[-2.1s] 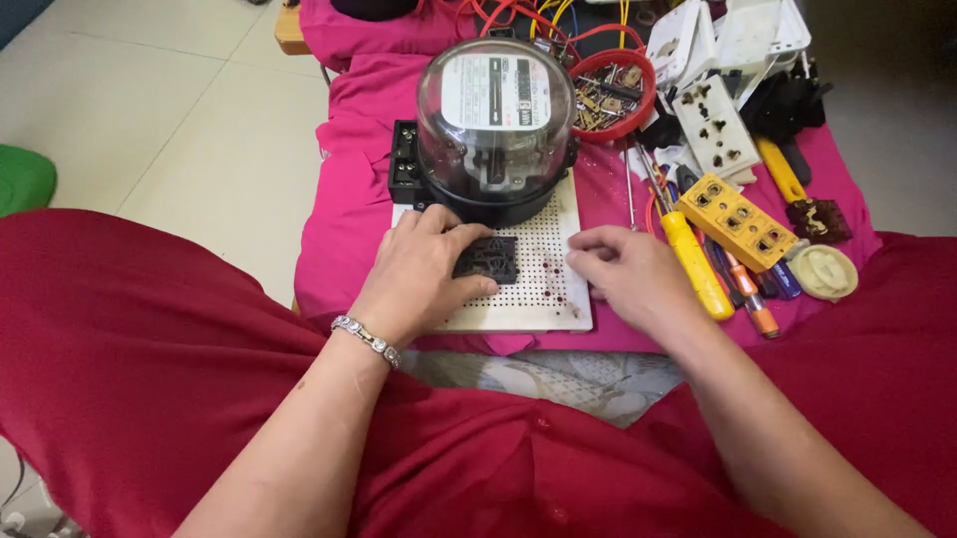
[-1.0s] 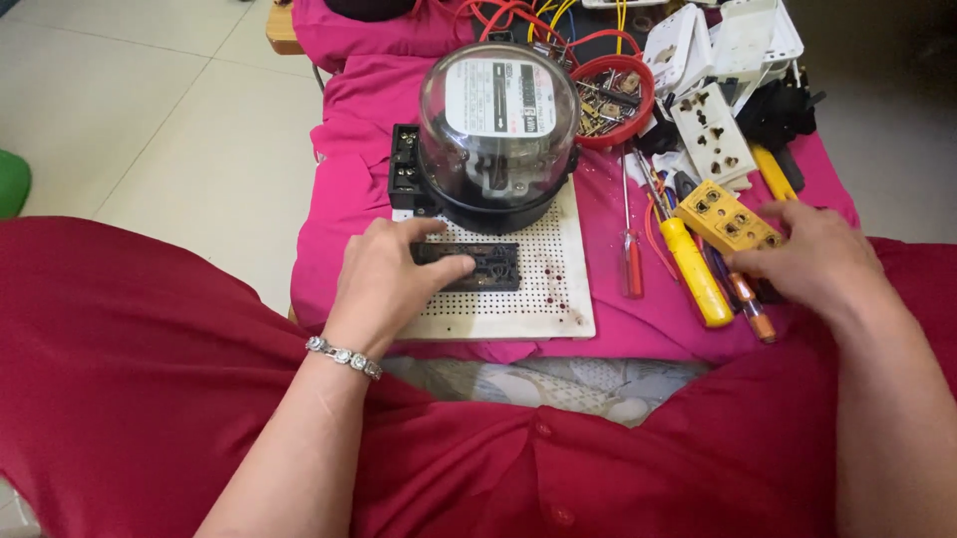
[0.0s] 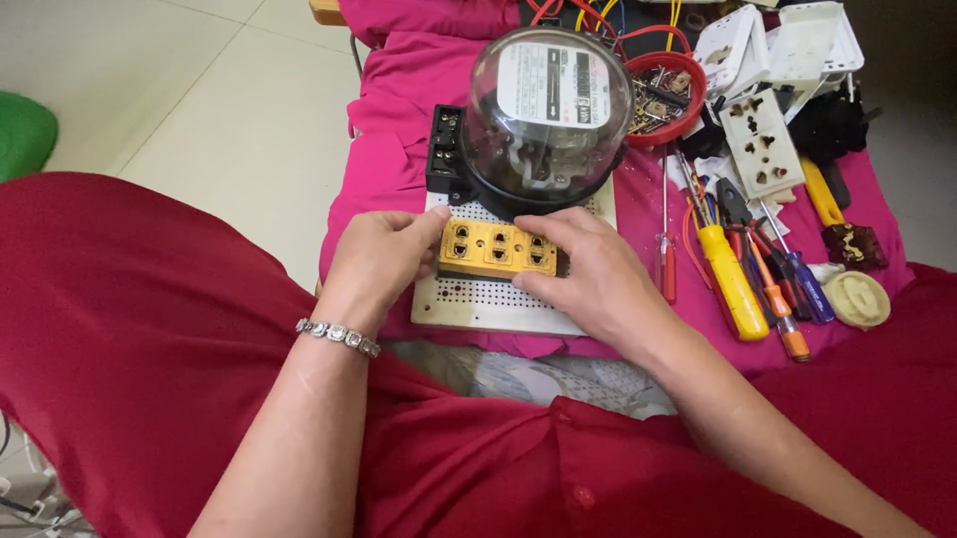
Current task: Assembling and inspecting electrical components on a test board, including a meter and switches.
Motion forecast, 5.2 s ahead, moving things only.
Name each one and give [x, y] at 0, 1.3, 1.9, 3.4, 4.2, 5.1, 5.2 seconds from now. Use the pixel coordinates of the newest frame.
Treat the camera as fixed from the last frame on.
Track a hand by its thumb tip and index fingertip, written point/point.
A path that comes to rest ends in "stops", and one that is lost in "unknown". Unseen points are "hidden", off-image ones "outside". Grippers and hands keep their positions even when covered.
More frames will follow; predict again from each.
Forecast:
round red dish of screws: [659, 97] [659, 97] [659, 97] [705, 128] [661, 185] stops
left hand: [439, 220]/[434, 234] [447, 244]/[438, 232] [444, 241]/[443, 227] [454, 225]/[440, 218] stops
right hand: [516, 286]/[518, 226] [532, 294]/[551, 230] [540, 290]/[548, 231] [716, 184]/[723, 175] [675, 233]/[681, 227] [661, 248]/[720, 195] [646, 269]/[716, 183]

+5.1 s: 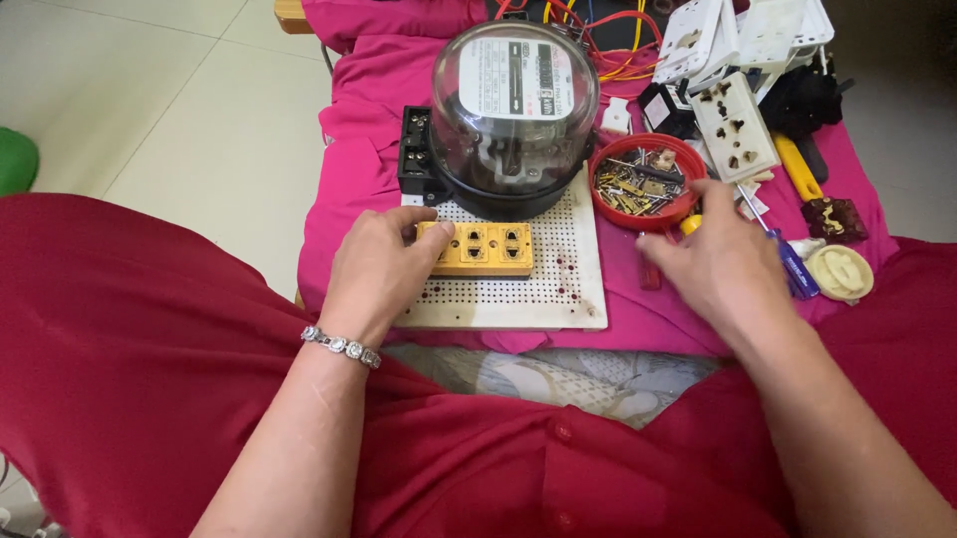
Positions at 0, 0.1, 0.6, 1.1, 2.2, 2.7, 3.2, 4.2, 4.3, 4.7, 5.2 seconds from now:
round red dish of screws: [648, 181] [648, 181] [648, 181] [648, 181] [648, 187] [639, 238] [656, 248] stops
thin red-handled screwdriver: [648, 254] [650, 246] [679, 312] [852, 347] hidden [734, 195] stops
right hand: [649, 243]/[705, 187] [635, 264]/[699, 176] [675, 376]/[721, 278] [862, 405]/[842, 335] [701, 187]/[708, 174] [687, 253]/[693, 235] [714, 263]/[729, 242] [730, 268]/[694, 267] [742, 268]/[705, 263] [762, 275]/[703, 261] [749, 253]/[703, 241]

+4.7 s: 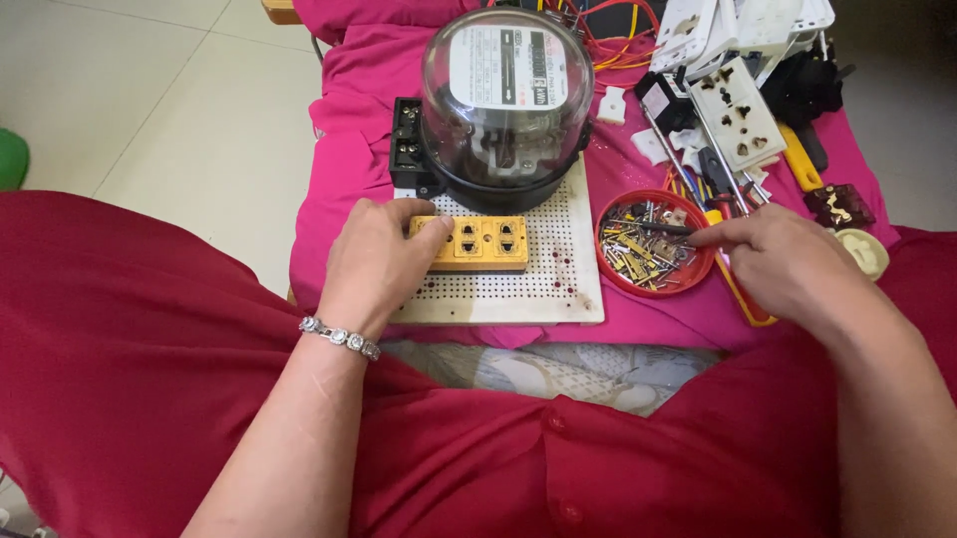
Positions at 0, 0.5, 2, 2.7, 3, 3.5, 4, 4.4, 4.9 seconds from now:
right hand: [758, 259]/[699, 248] [745, 238]/[699, 228] [723, 263]/[676, 273] [725, 260]/[672, 273] [738, 272]/[668, 276] [716, 274]/[651, 282] [736, 263]/[686, 279] [749, 261]/[701, 270] [699, 284]/[682, 279]

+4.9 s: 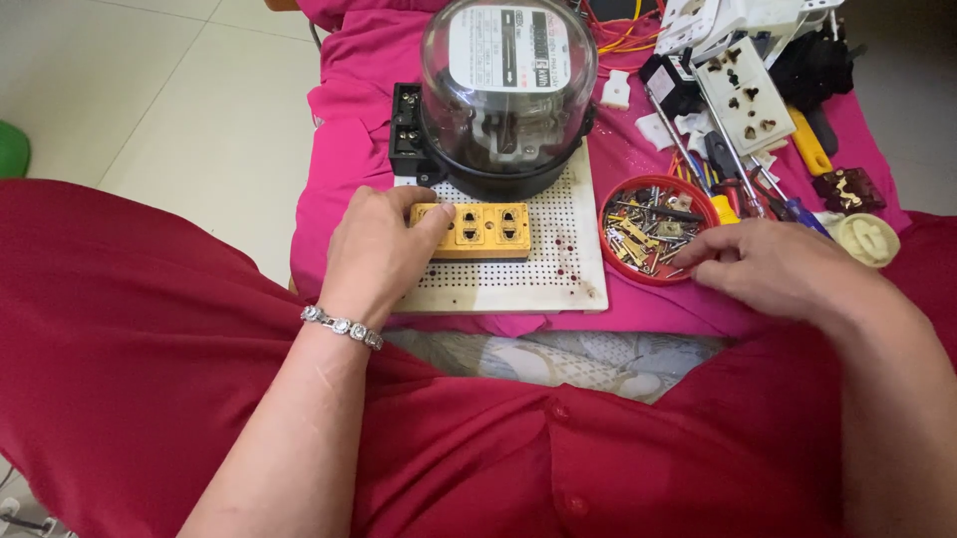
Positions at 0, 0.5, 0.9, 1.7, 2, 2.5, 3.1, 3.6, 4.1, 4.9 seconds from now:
small metal screw: hidden hidden hidden [678, 266] [640, 258] [575, 244] [490, 226] stops
left hand: [444, 211]/[427, 205] [444, 211]/[427, 206] [446, 213]/[427, 206] [445, 214]/[428, 207] [445, 214]/[428, 205] [486, 255]/[457, 206] [486, 261]/[454, 207] [485, 260]/[453, 206] [484, 244]/[454, 200] [482, 240]/[449, 203]
right hand: [705, 273]/[688, 269] [700, 296]/[691, 289] [698, 284]/[683, 291] [693, 260]/[696, 280] [654, 242]/[652, 237] [514, 223]/[502, 215] [514, 244]/[499, 203] [514, 248]/[494, 228] [722, 233]/[697, 228] [736, 245]/[704, 252]

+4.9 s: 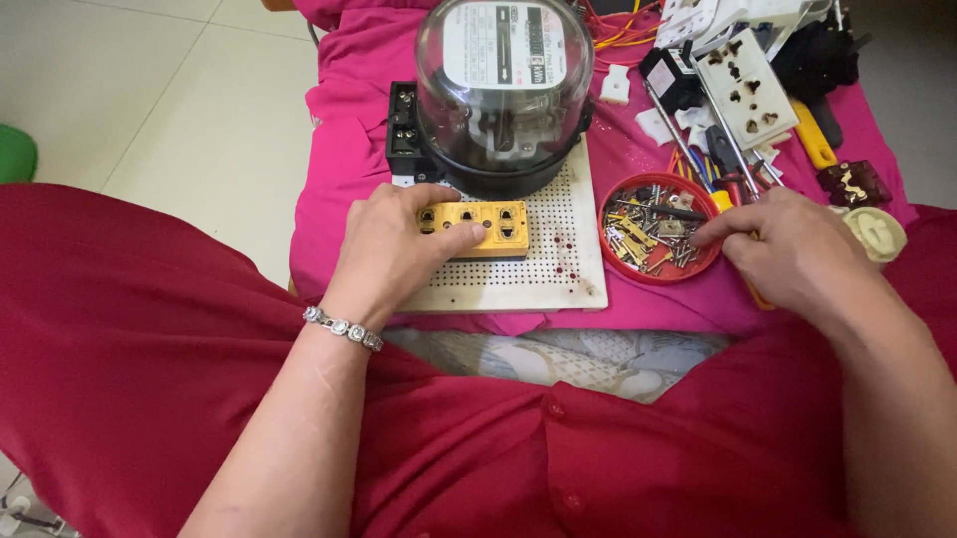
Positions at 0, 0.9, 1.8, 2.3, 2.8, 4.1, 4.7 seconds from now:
right hand: [735, 238]/[704, 244] [689, 250]/[694, 250] [723, 239]/[706, 240] [737, 244]/[716, 244] [734, 244]/[708, 248] [728, 224]/[684, 219] [719, 221]/[688, 205]

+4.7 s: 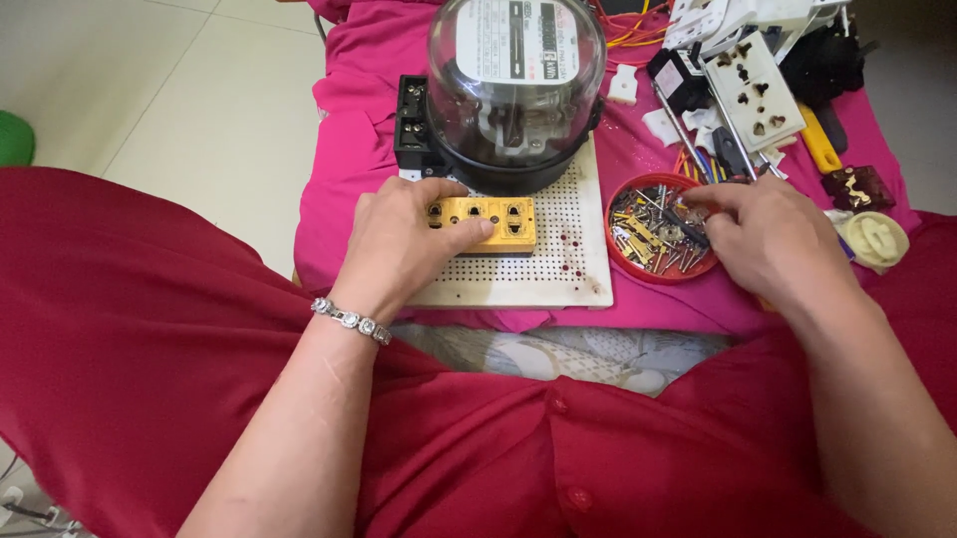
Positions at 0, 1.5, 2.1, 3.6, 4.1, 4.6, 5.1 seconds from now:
right hand: [726, 219]/[695, 203] [691, 261]/[651, 253] [709, 250]/[662, 254] [731, 244]/[687, 237] [732, 247]/[684, 246] [707, 234]/[704, 219] [726, 237]/[713, 231]

